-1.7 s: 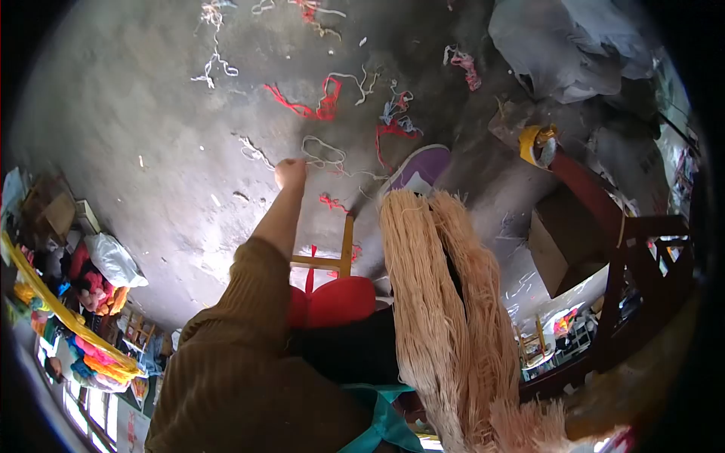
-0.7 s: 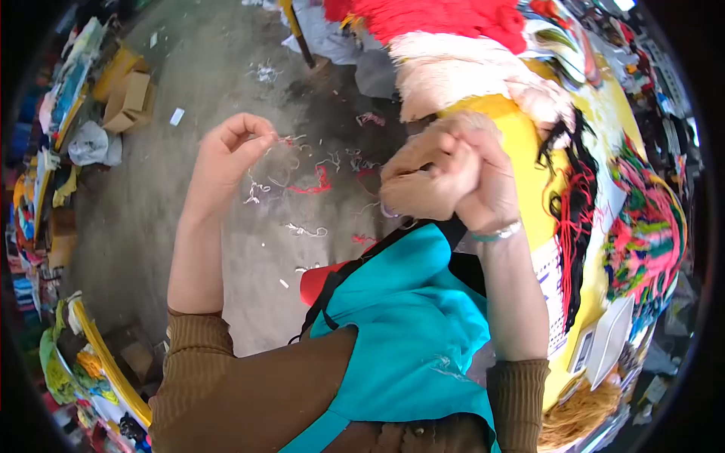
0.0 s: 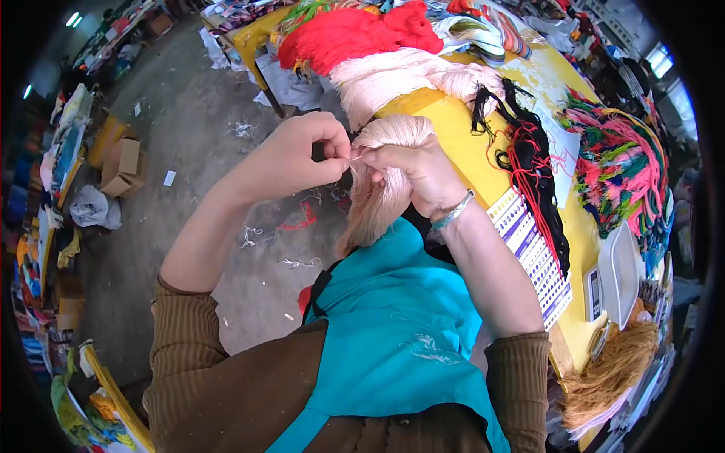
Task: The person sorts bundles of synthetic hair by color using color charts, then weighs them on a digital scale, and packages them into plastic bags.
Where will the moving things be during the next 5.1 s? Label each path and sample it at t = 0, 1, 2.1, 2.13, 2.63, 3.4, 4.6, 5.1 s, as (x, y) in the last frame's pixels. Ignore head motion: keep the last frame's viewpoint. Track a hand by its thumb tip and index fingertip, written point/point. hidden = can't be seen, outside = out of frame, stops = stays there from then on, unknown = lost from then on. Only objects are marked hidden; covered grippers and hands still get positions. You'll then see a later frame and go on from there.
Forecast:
large peach thread hank: (383, 170) (424, 102) (389, 94) (387, 96) (413, 88) (410, 131) hidden hidden
thin pale string: (355, 160) (326, 144) hidden hidden hidden hidden hidden hidden
left hand: (340, 164)/(336, 157) (296, 174)/(297, 180) (363, 39)/(414, 53) (361, 20)/(414, 36) (400, 4)/outside (429, 118)/(448, 120) unknown
right hand: (369, 154)/(367, 149) (440, 60)/(441, 68) (449, 50)/(423, 54) (456, 47)/(426, 47) (420, 53)/(403, 44) (433, 140)/(435, 136) unknown

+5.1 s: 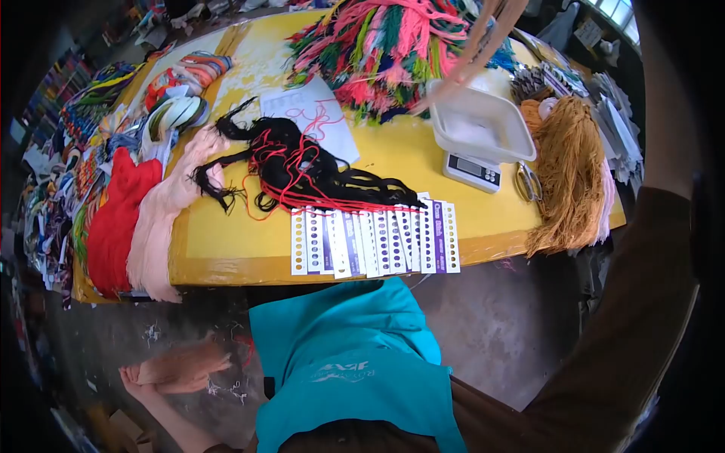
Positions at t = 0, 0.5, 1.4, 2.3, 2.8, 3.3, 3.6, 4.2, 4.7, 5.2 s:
large peach thread hank: hidden (193, 365) (206, 301) (244, 283) (266, 207) (255, 221) (262, 219) (167, 306) (173, 344) (179, 366)
small bunch of peach strands: hidden (528, 74) (497, 137) (494, 128) (391, 149) (391, 157) (391, 155) (475, 132) (499, 100) (526, 61)

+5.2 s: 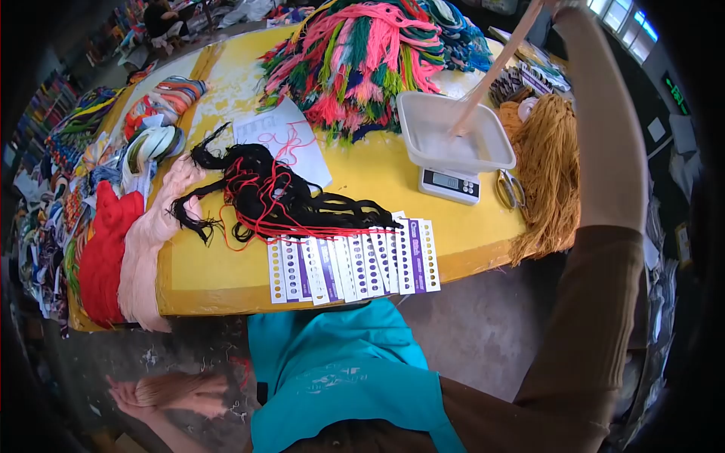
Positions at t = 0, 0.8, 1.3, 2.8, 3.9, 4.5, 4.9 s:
large peach thread hank: (176, 392) (194, 335) (211, 323) (227, 279) (235, 273) (228, 276) (221, 277)
small bunch of peach strands: (498, 66) (448, 141) (448, 141) (364, 212) stops
left hand: (111, 390)/(109, 374) (145, 337)/(158, 280) (167, 295)/(173, 275) (262, 256)/(261, 258) (266, 250)/(268, 247) (250, 255)/(251, 265) (246, 245)/(251, 258)
right hand: outside (493, 193)/(497, 176) (482, 189)/(490, 171) (263, 268)/(263, 251) (275, 249)/(278, 245) stops

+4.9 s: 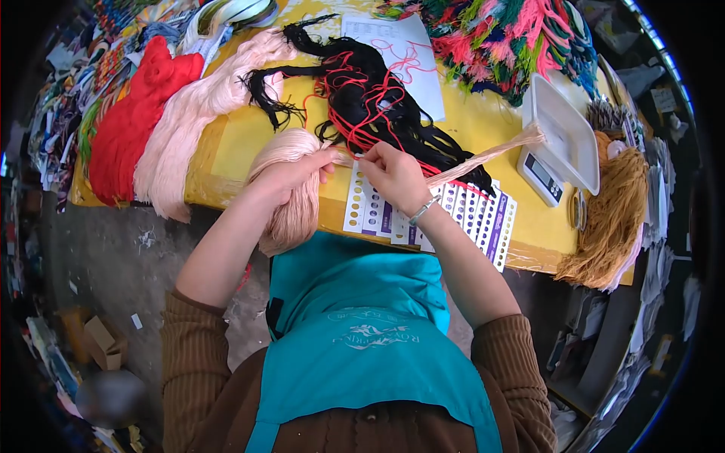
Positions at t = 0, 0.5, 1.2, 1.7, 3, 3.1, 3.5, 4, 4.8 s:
large peach thread hank: (289, 176) (302, 175) (257, 186) (266, 176) (192, 135) (193, 123) (169, 151) (242, 217) (249, 204)
small bunch of peach strands: (470, 165) (468, 165) (303, 139) (320, 161) (275, 98) (274, 71) (280, 89) stops
left hand: (336, 149)/(333, 165) (359, 152)/(362, 167) (243, 131)/(242, 138) (315, 169)/(312, 153) (220, 23)/(226, 24) (204, 1)/outside (127, 59)/(145, 50) (240, 190)/(299, 144) (294, 195)/(306, 154)
right hand: (364, 167)/(371, 165) (361, 152)/(371, 159) (357, 154)/(370, 156) (364, 174)/(367, 162) (350, 183)/(360, 162) (351, 181)/(363, 163) (351, 181)/(362, 162) (280, 204)/(279, 187) (326, 185)/(329, 181)

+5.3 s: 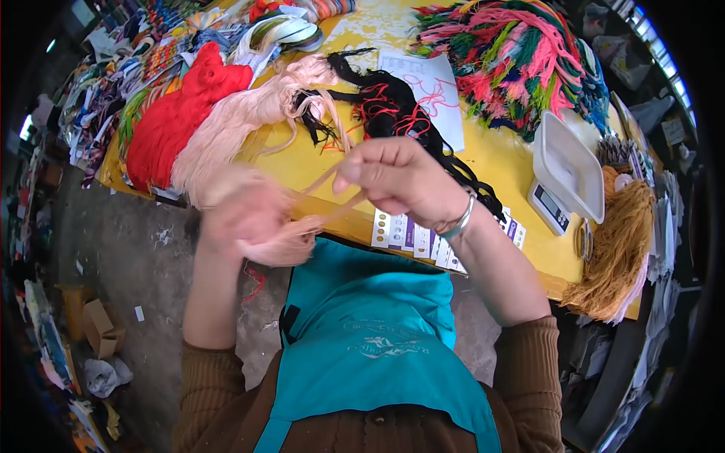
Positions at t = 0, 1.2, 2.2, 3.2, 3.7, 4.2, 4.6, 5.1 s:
large peach thread hank: (255, 215) (207, 304) (276, 232) (329, 212) (336, 213) (336, 217) (335, 224) (284, 242)
small bunch of peach strands: (331, 195) (624, 143) (577, 185) (563, 179) (478, 180) (487, 180) (508, 178) (616, 139)
left hand: (250, 192)/(261, 205) (145, 285)/(156, 283) (243, 205)/(239, 171) (315, 182)/(352, 162) (347, 184)/(383, 169) (349, 193)/(388, 180) (336, 195)/(379, 192) (215, 192)/(233, 205)

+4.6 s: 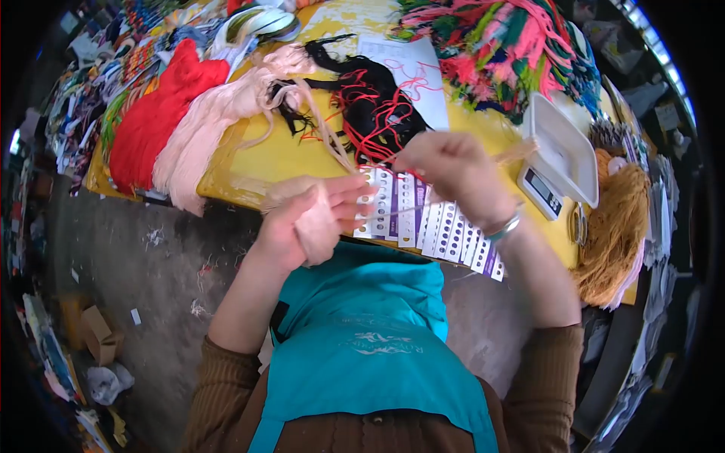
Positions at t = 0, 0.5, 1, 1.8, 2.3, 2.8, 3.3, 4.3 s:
large peach thread hank: (308, 217) (258, 239) (267, 238) (280, 237) (282, 239) (285, 239) (294, 209) (271, 214)
small bunch of peach strands: (493, 162) (610, 121) (592, 139) (567, 164) (567, 164) (567, 164) (524, 156) (449, 160)
left hand: (306, 187)/(354, 181) (185, 192)/(202, 205) unknown

